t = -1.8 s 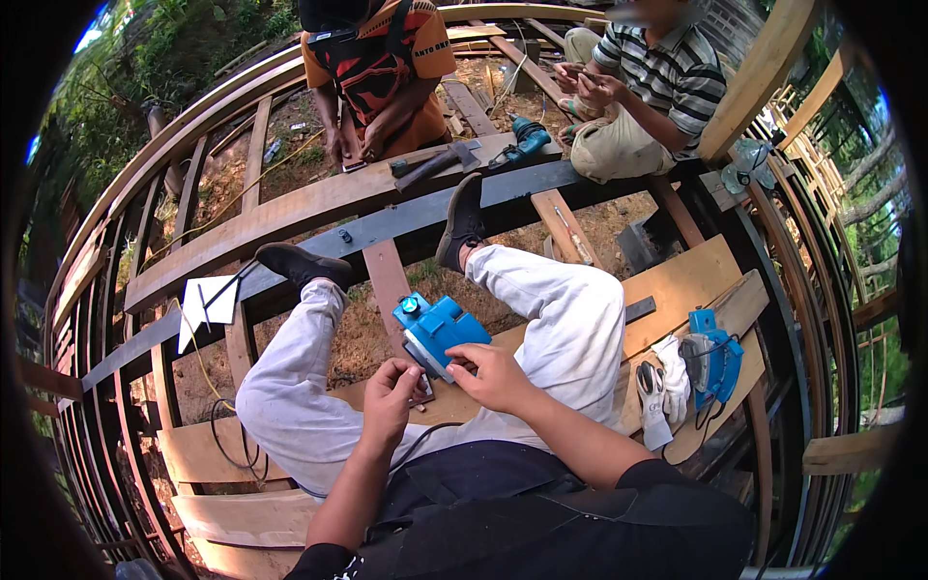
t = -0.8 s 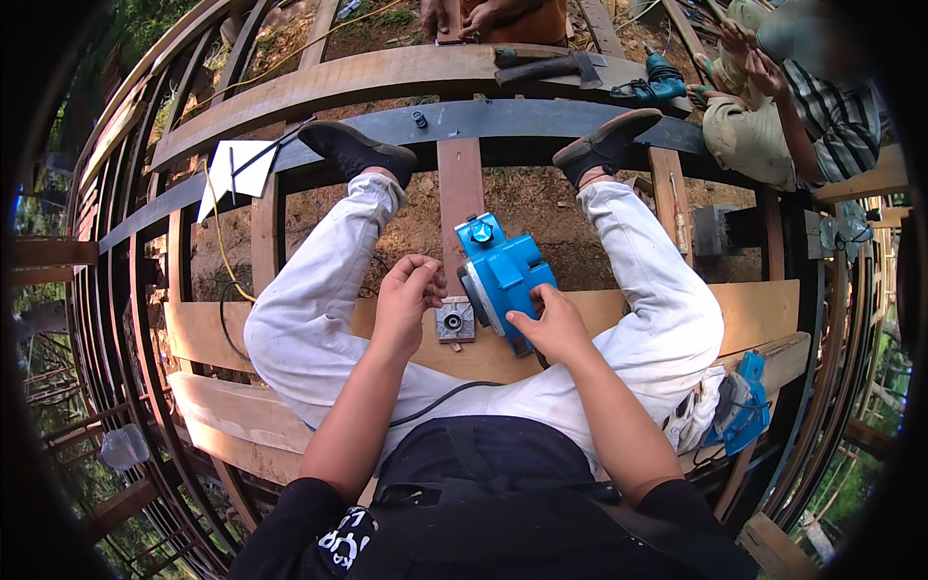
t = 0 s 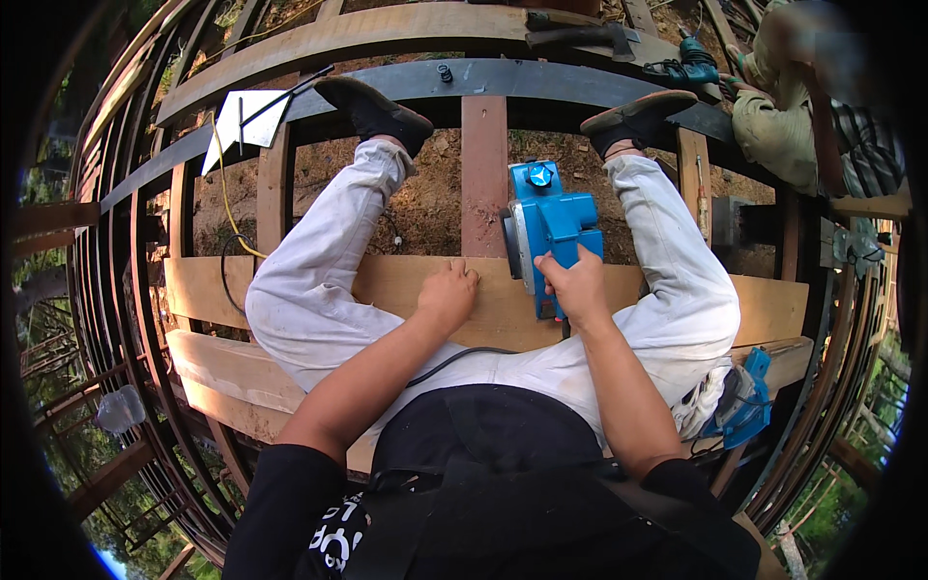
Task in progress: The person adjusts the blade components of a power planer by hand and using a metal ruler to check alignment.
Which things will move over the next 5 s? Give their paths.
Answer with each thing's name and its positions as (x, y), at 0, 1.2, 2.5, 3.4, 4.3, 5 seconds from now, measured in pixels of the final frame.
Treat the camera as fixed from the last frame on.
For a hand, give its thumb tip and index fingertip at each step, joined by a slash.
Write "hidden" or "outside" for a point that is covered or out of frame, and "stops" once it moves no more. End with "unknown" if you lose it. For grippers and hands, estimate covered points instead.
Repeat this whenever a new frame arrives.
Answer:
blue power planer with metal sole plate: (554, 236) (532, 232) (548, 231) (525, 211) (544, 250) (561, 260)
left hand: (465, 299)/(466, 279) (461, 212)/(469, 212) (452, 180)/(500, 180) (444, 172)/(488, 190) (406, 332)/(472, 224) (496, 401)/(498, 251)
right hand: (540, 259)/(545, 263) (507, 274)/(523, 264) (565, 231)/(548, 200) (542, 263)/(517, 268) (599, 280)/(626, 223) (632, 329)/(670, 273)

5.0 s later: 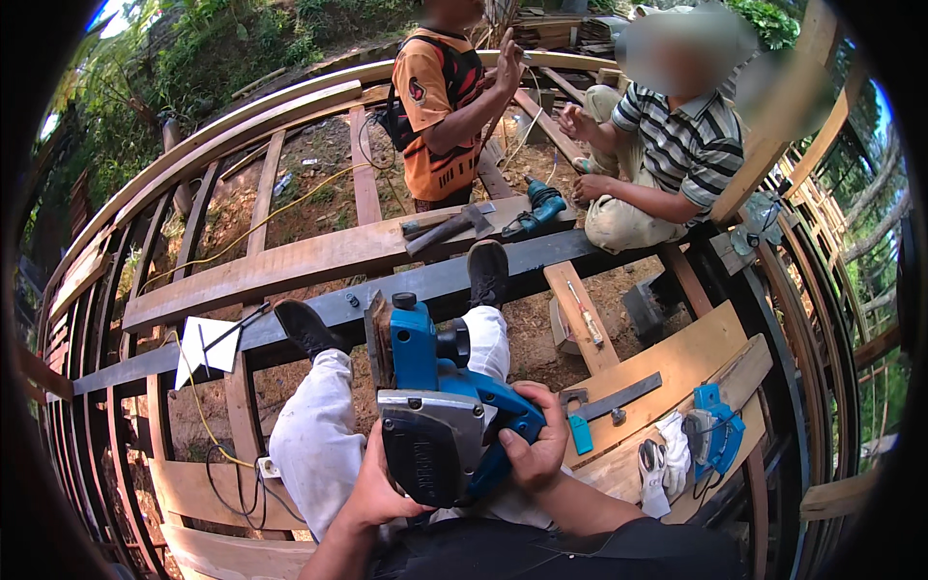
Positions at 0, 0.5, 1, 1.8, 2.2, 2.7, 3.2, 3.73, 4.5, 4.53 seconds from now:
blue power planer with metal sole plate: (442, 409) (457, 415) (468, 407) (480, 396) (481, 400) (487, 395) (484, 397) (486, 388) (481, 395) (487, 397)
left hand: (436, 507)/(411, 418) (430, 504)/(416, 404) (429, 498)/(416, 402) (439, 492)/(424, 399) (444, 493)/(420, 402) (454, 492)/(421, 394) (453, 491)/(418, 398) (469, 487)/(431, 391) (459, 524)/(417, 412) (457, 532)/(415, 420)
right hand: (504, 432)/(519, 388) (478, 395)/(503, 350) (491, 391)/(513, 346) (507, 377)/(535, 338) (532, 339)/(497, 360) (510, 376)/(529, 337) (538, 339)/(500, 354) (527, 360)/(533, 325) (553, 345)/(513, 327) (558, 349)/(515, 328)

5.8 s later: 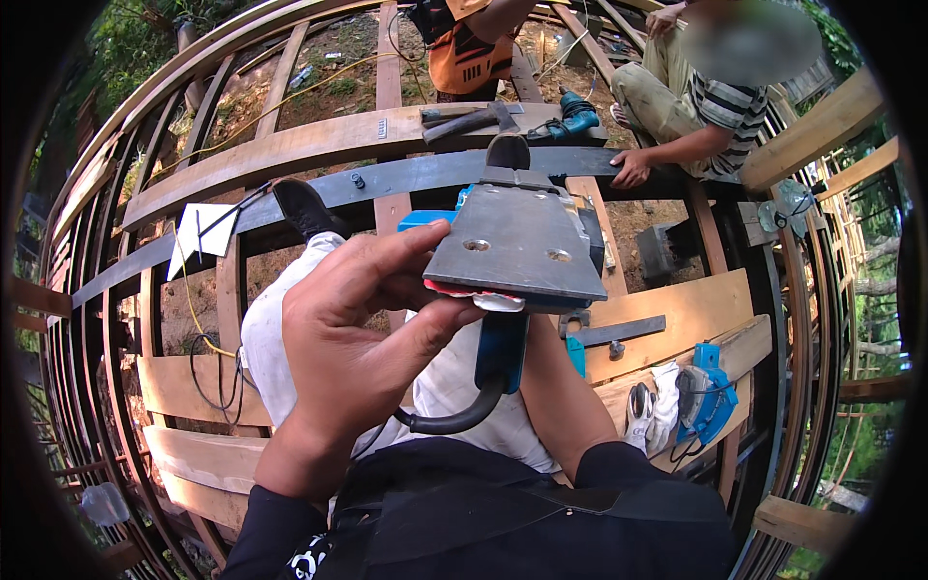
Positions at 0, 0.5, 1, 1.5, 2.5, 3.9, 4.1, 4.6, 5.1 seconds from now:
blue power planer with metal sole plate: (510, 258) (504, 273) (489, 311) (482, 280) (529, 290) (517, 307) (526, 303) (528, 290) (522, 294)
left hand: (468, 309)/(445, 229) (387, 397)/(380, 275) (445, 437)/(417, 319) (419, 391)/(432, 320) (470, 408)/(445, 307) (451, 428)/(441, 315) (457, 428)/(444, 309) (469, 421)/(450, 306) (468, 421)/(443, 307)
right hand: (510, 220)/(474, 205) (563, 235)/(539, 212) (533, 245)/(532, 234) (521, 245)/(547, 204) (591, 228)/(556, 206) (581, 221)/(543, 248) (607, 226)/(557, 245) (588, 236)/(563, 208) (596, 229)/(550, 208)

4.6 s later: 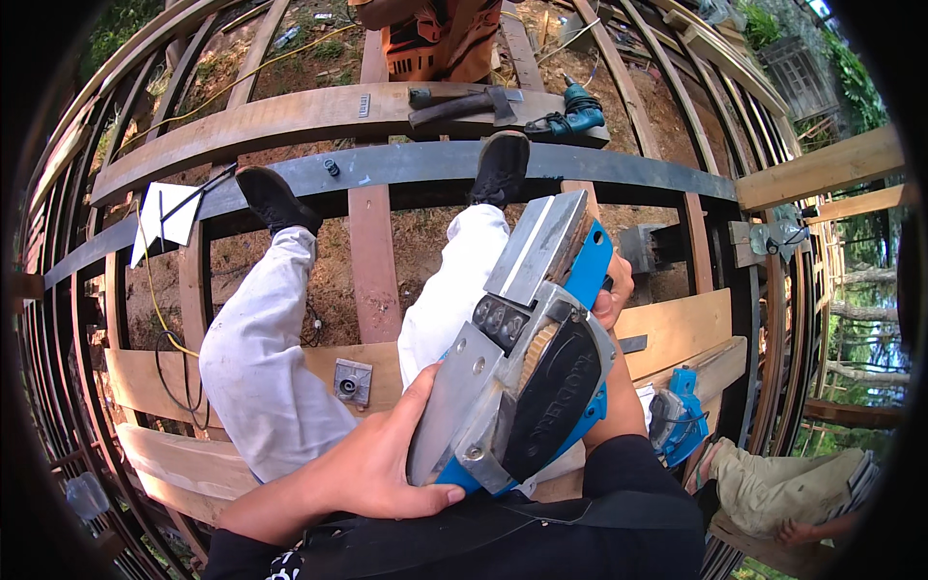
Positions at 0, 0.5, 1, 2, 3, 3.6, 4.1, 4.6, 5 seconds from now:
blue power planer with metal sole plate: (525, 355) (516, 353) (537, 371) (510, 386) (469, 405) (539, 401) (537, 397) (546, 390) (525, 389)
left hand: (453, 495)/(432, 361) (452, 494)/(425, 361) (492, 512)/(438, 378) (425, 496)/(416, 371) (377, 480)/(394, 372) (493, 524)/(463, 404) (521, 540)/(534, 436) (507, 535)/(532, 443) (396, 502)/(424, 427)
right hand: (601, 301)/(571, 246) (606, 283)/(552, 238) (643, 302)/(539, 250) (628, 361)/(565, 302) (537, 429)/(545, 372) (656, 333)/(600, 288) unknown

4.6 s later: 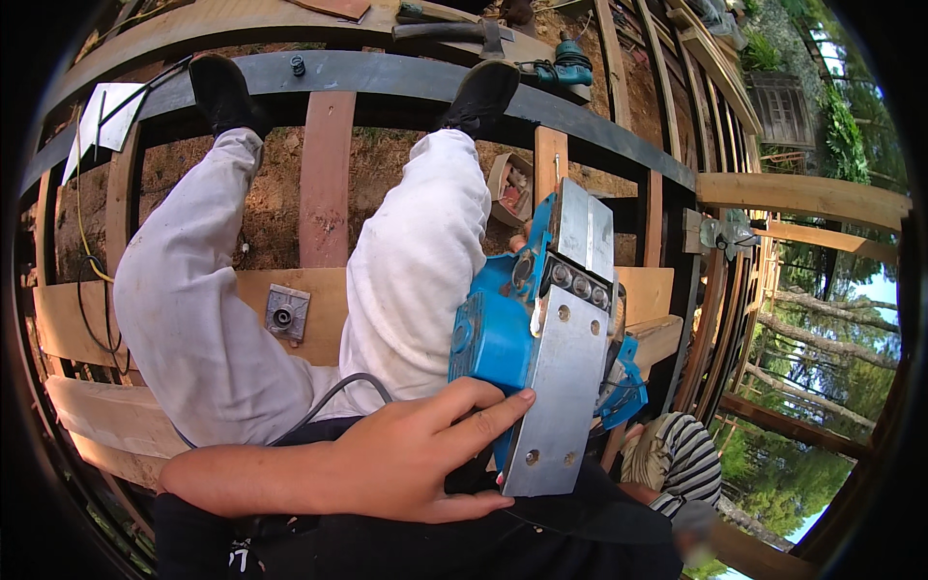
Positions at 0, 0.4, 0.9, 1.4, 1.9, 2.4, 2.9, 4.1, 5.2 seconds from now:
blue power planer with metal sole plate: (544, 336) (505, 332) (501, 359) (470, 396) (522, 430) (534, 422) (537, 429) (529, 433) (459, 346)
left hand: (495, 503)/(529, 397) (366, 474)/(400, 375) (514, 400)/(483, 243) (428, 438)/(438, 269) (514, 504)/(520, 315) (503, 467)/(538, 320) (508, 462)/(541, 341) (507, 523)/(534, 356) (561, 352)/(493, 233)

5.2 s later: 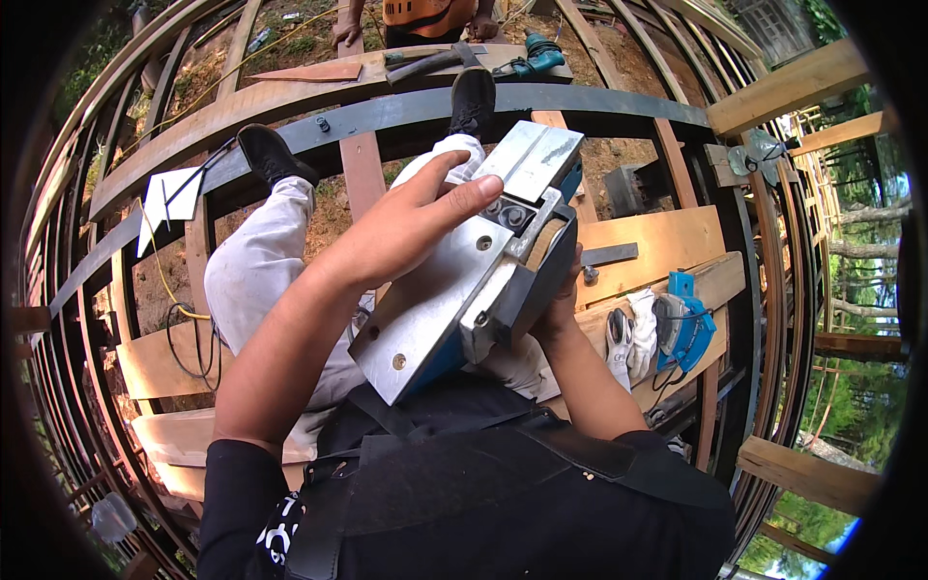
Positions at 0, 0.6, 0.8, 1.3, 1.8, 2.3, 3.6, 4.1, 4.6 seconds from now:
blue power planer with metal sole plate: (478, 268) (512, 200) (511, 204) (499, 202) (503, 195) (498, 207) (446, 238) (443, 256) (471, 274)
left hand: (496, 192)/(465, 164) (433, 132)/(466, 151) (431, 135)/(465, 153) (410, 129)/(454, 145) (410, 129)/(453, 143) (410, 133)/(445, 154) (442, 87)/(439, 127) (498, 88)/(462, 122) (535, 97)/(499, 120)
right hand: (586, 246)/(515, 216) (551, 217)/(480, 213) (543, 212)/(478, 217) (543, 202)/(472, 197) (566, 189)/(494, 162) (560, 188)/(486, 170) (491, 207)/(453, 201) (517, 207)/(453, 212) (562, 214)/(486, 223)

